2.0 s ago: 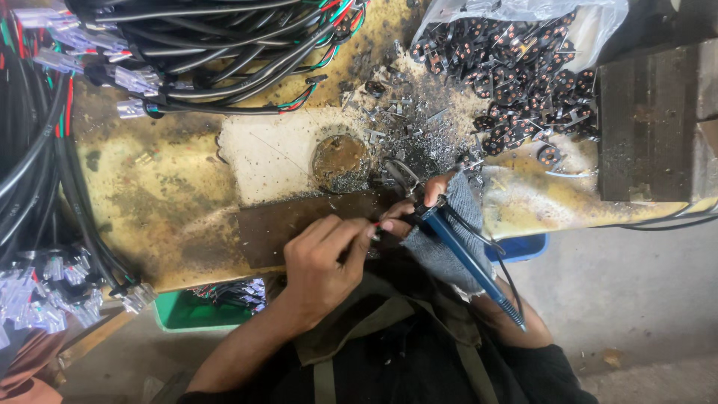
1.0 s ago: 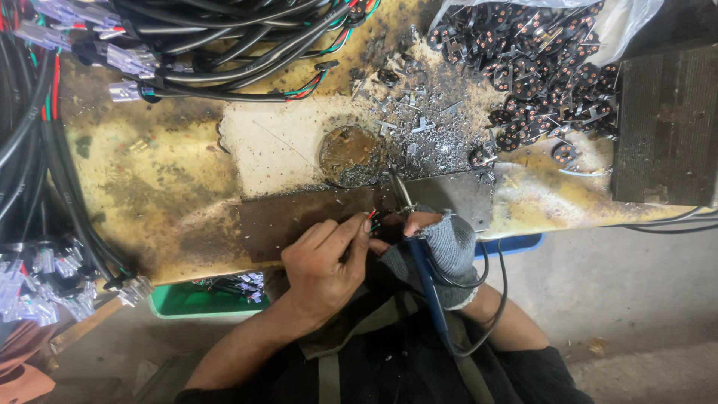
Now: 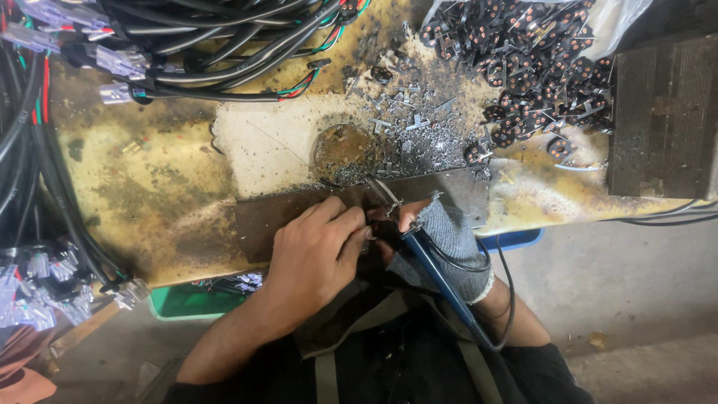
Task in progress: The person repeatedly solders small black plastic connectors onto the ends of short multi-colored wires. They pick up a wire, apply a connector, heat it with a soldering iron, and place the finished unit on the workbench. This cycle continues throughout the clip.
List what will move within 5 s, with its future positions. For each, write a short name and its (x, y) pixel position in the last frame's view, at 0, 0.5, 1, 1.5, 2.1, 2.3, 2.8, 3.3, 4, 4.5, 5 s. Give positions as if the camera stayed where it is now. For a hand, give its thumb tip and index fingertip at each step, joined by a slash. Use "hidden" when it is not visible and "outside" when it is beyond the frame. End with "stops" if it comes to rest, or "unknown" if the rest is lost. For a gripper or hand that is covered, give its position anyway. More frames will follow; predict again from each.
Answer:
blue soldering iron: (432, 267) (456, 302) (474, 297) (479, 292) (480, 285) (466, 286) (458, 257) (503, 210) (509, 208) (477, 252) (518, 205)
black cable with colored wires: (357, 238) (363, 240) (368, 231) (364, 234) (362, 230) (364, 230) (365, 231) (367, 232) (369, 229) (369, 232) (372, 226)
left hand: (365, 236)/(359, 230) (379, 232)/(364, 232) (383, 227)/(368, 225) (377, 226)/(364, 226) (375, 225)/(362, 224) (376, 223)/(364, 222) (375, 225)/(364, 226) (377, 225)/(366, 225) (379, 221)/(366, 222) (376, 221)/(366, 222) (376, 215)/(365, 217)
right hand: (394, 242)/(402, 233) (427, 266)/(428, 289) (436, 258)/(445, 285) (444, 244)/(447, 237) (438, 240)/(444, 245) (420, 255)/(430, 257) (434, 263)/(442, 222) (469, 157)/(511, 149) (474, 168)/(498, 163) (477, 195)/(466, 173) (466, 176)/(496, 137)

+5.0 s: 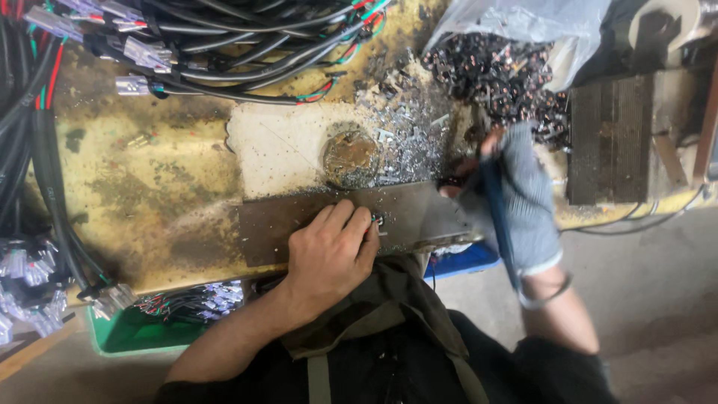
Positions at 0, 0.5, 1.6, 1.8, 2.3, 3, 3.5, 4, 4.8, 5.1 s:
blue soldering iron: (497, 213) (430, 265) (417, 254) (439, 258) (446, 252) (439, 261) (447, 266) (434, 271) (461, 288) (442, 301)
black cable with colored wires: (365, 238) (363, 229) (292, 112) stops
black cable with colored wires: hidden hidden outside (339, 220) (357, 259) (349, 247) (339, 257) (319, 213) (346, 251) (352, 245)
small black connector: (378, 222) (372, 224) (322, 112) hidden hidden hidden hidden hidden hidden hidden
small black connector: (449, 183) (393, 221) (375, 215) (375, 216) (376, 219) stops
left hand: (373, 225)/(363, 227) (369, 236)/(357, 234) outside (292, 240)/(312, 224) (369, 273)/(356, 271) (366, 237)/(363, 254) (372, 245)/(364, 237) (334, 197)/(325, 196) (368, 246)/(361, 235) (374, 240)/(361, 229)
right hand: (452, 190)/(477, 156) (383, 228)/(412, 218) (377, 223)/(403, 216) (399, 231)/(421, 214) (408, 230)/(428, 212) (397, 228)/(415, 215) (388, 238)/(427, 221) (383, 235)/(409, 231) (418, 259)/(432, 246) (413, 261)/(421, 263)

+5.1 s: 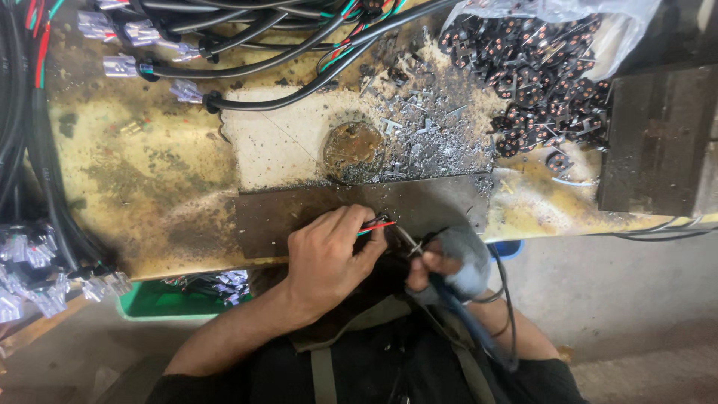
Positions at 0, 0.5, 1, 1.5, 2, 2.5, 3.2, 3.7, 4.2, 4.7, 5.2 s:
blue soldering iron: (451, 296) (460, 299) (480, 302) (471, 305) (480, 294) (443, 278) (442, 258) (440, 263) (456, 254) (448, 258) (426, 264)
black cable with colored wires: (359, 236) (364, 235) (369, 237) (370, 236) (370, 234) (373, 233) (371, 229) (373, 226) (372, 230) (333, 191) (358, 232)
small black connector: (383, 219) (383, 219) (383, 219) (383, 219) (383, 219) (383, 219) (390, 215) (391, 221) (388, 208) (385, 196) (388, 232)
left hand: (382, 231)/(369, 219) (386, 234)/(371, 220) (390, 234)/(373, 225) (390, 234)/(373, 221) (389, 231)/(373, 220) (392, 231)/(376, 218) (388, 233)/(373, 210) (376, 230)/(371, 219) (380, 240)/(376, 230) (348, 170)/(333, 181) (370, 232)/(373, 233)
right hand: (424, 253)/(431, 256) (422, 251)/(429, 253) (444, 258)/(442, 264) (434, 250)/(439, 260) (435, 246)/(440, 252) (415, 264)/(411, 260) (404, 228)/(424, 229) (398, 228)/(411, 226) (397, 229)/(436, 212) (388, 224)/(413, 222) (381, 243)/(406, 222)

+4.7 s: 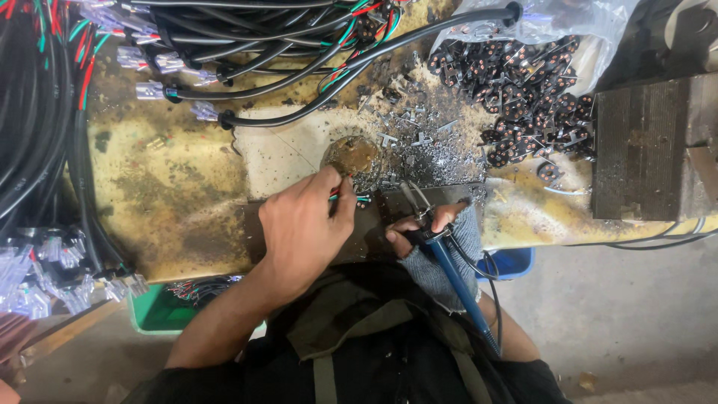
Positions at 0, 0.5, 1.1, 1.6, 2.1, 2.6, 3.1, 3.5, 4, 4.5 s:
blue soldering iron: (447, 267) (426, 274) (433, 272) (448, 317) (475, 304) (462, 313) (474, 294) (462, 307) (442, 303) (517, 193)
black cable with colored wires: (334, 202) (357, 240) (360, 240) (360, 250) (363, 248) (364, 247) (364, 242) (365, 243) (362, 248) (368, 245)
small black connector: (379, 202) (382, 235) stops
left hand: (348, 182)/(334, 192) (369, 240)/(371, 241) (365, 239)/(361, 233) (377, 243)/(366, 242) stops
right hand: (388, 235)/(412, 232) (382, 254)/(406, 233) (384, 253)/(403, 241) (423, 254)/(430, 241) (432, 259)/(434, 272) (425, 266)/(431, 268) (430, 259)/(435, 254) (422, 266)/(430, 274) (431, 254)/(435, 261) (505, 146)/(516, 136)

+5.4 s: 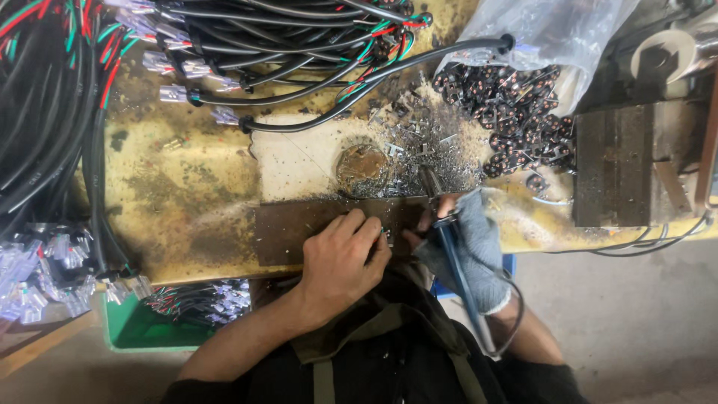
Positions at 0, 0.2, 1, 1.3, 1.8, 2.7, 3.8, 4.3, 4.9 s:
blue soldering iron: (454, 258) (445, 265) (437, 264) (427, 262) (430, 263) (424, 270) (452, 270) (442, 277) (439, 276)
black cable with colored wires: (371, 247) (372, 248) (361, 248) (339, 252) (318, 3) hidden hidden hidden hidden
black cable with colored wires: hidden hidden hidden hidden hidden (17, 174) (360, 262) (347, 262) (342, 266)
small black connector: (384, 230) (385, 234) (379, 231) (381, 231) (406, 17) hidden hidden hidden hidden
left hand: (384, 239)/(374, 235) (380, 239)/(370, 237) (371, 240)/(362, 239) (360, 253)/(341, 228) (406, 62)/(411, 58) (82, 179)/(44, 174) (383, 258)/(376, 248) (372, 248)/(363, 245) (369, 254)/(361, 248)
right hand: (413, 239)/(439, 215) (398, 242)/(432, 222) (387, 237)/(423, 217) (385, 236)/(420, 219) (383, 228)/(410, 228) (380, 235)/(410, 230) (395, 256)/(432, 233) (393, 248)/(430, 233) (383, 248)/(419, 235)

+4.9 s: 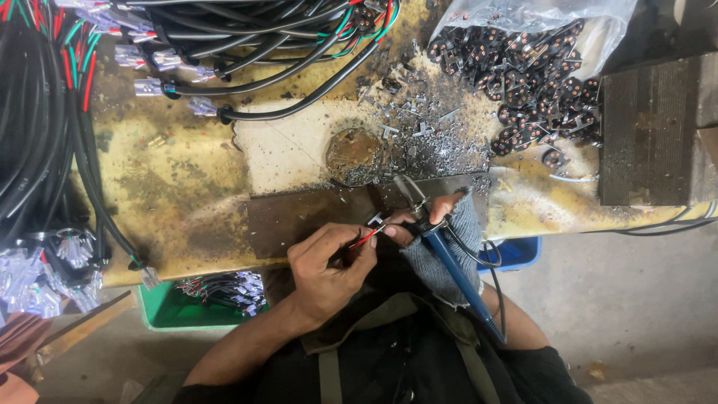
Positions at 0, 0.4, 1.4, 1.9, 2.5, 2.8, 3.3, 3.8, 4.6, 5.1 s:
blue soldering iron: (449, 258) (448, 261) (448, 265) (457, 302) (470, 298) (489, 296) (462, 309) (443, 284) (461, 257) (451, 256)
black cable with colored wires: (346, 251) (348, 249) (355, 248) (362, 245) (362, 245) (362, 245) (365, 244) (367, 246) (364, 243) (369, 234)
left hand: (371, 238)/(362, 233) (375, 237)/(368, 228) (376, 236)/(369, 231) (385, 234)/(374, 227) (385, 235)/(373, 227) (386, 233)/(372, 227) (385, 234)/(373, 229) (384, 234)/(372, 232) (381, 236)/(372, 227) (369, 219)/(364, 221)
right hand: (390, 230)/(427, 215) (390, 230)/(424, 218) (411, 247)/(440, 221) (431, 255)/(433, 262) (443, 264)/(449, 269) (450, 245)/(450, 250) (430, 267)/(434, 273) (420, 264)/(419, 256) (393, 234)/(402, 231) (388, 227)/(412, 217)

